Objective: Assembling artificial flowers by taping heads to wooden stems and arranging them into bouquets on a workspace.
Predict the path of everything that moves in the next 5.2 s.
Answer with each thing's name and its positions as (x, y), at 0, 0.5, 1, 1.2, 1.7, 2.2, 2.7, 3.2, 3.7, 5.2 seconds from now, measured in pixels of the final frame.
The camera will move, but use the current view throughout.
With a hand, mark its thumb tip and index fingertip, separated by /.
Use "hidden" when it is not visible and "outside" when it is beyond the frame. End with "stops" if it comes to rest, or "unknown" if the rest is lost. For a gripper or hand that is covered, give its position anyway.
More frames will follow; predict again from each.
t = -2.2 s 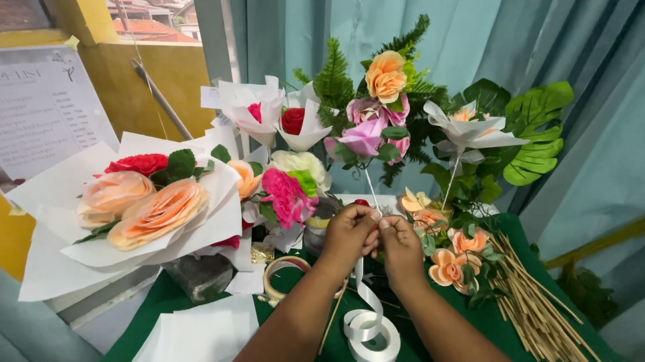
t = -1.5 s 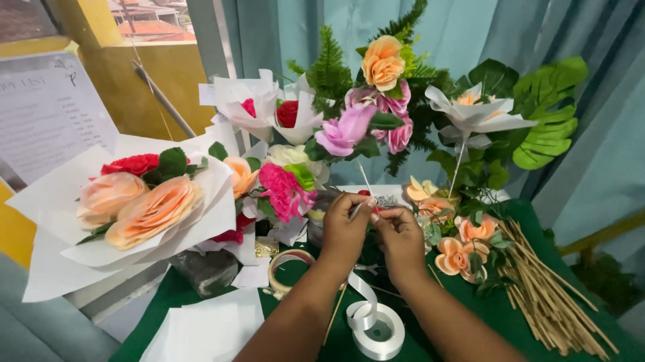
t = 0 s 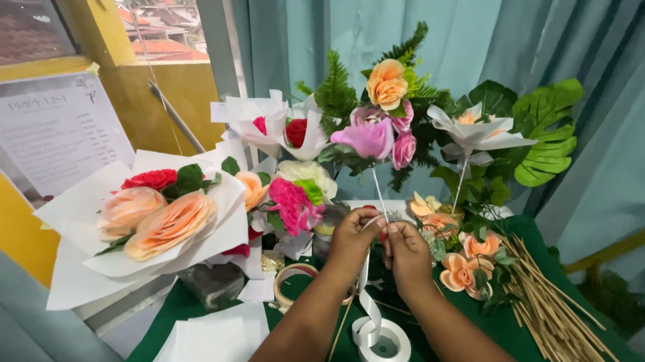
lilac artificial rose on a stem: (373, 167) (373, 167) (366, 173) (363, 173) (362, 176) (360, 176) (364, 175) stops
right hand: (394, 224)/(385, 233) (386, 225)/(389, 220) (388, 224)/(388, 222) (386, 224)/(386, 223) (386, 225)/(385, 223) (388, 224)/(387, 222) (382, 231)/(388, 225) stops

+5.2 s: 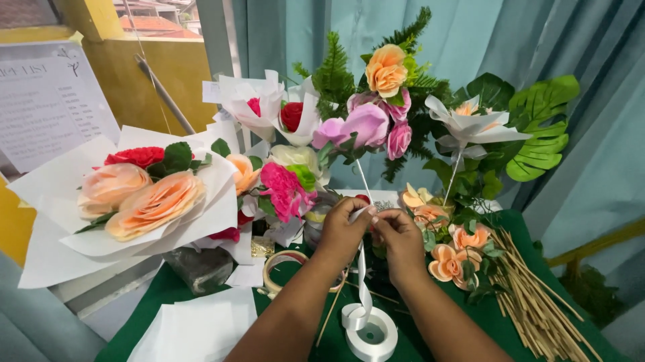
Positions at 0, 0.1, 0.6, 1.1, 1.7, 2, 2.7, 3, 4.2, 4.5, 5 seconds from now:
lilac artificial rose on a stem: (358, 161) (354, 162) (361, 160) (361, 158) (368, 155) (366, 155) (368, 154) (369, 152) (371, 150) (365, 146) (363, 146)
left hand: (372, 209)/(369, 210) (371, 209)/(368, 211) (372, 209)/(375, 210) (373, 209)/(375, 208) (377, 209)/(378, 208) (379, 209)/(378, 211) (376, 209)/(376, 209) (377, 207)/(377, 204) (383, 210)/(383, 207) (368, 203)/(370, 205) (379, 205)/(377, 202)
right hand: (374, 220)/(376, 217) (372, 220)/(375, 217) (374, 219)/(376, 217) (377, 218)/(377, 219) (379, 216)/(376, 221) (377, 216)/(374, 218) (376, 220)/(380, 218) (381, 220)/(387, 217) (392, 214)/(382, 222) (378, 219)/(373, 218) (389, 219)/(381, 222)

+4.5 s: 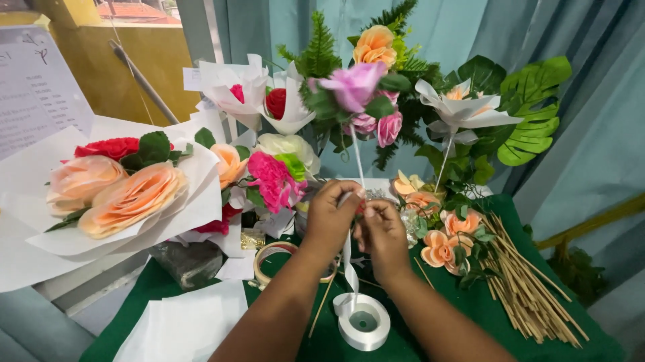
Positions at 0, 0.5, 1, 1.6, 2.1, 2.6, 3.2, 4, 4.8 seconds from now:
lilac artificial rose on a stem: (354, 134) (352, 134) (364, 131) (361, 131) (370, 130) (360, 133) (351, 129) (354, 130) (358, 126)
left hand: (358, 193)/(360, 194) (369, 194)/(367, 191) (373, 199)/(372, 196) (374, 200)/(369, 202) (367, 199)/(369, 200) (364, 200)/(367, 198) (362, 196)/(365, 196) (367, 198)/(369, 199) (371, 196)/(372, 199)
right hand: (369, 209)/(364, 208) (379, 208)/(372, 211) (376, 205)/(375, 208) (376, 205)/(371, 210) (378, 206)/(370, 212) (380, 206)/(374, 208) stops

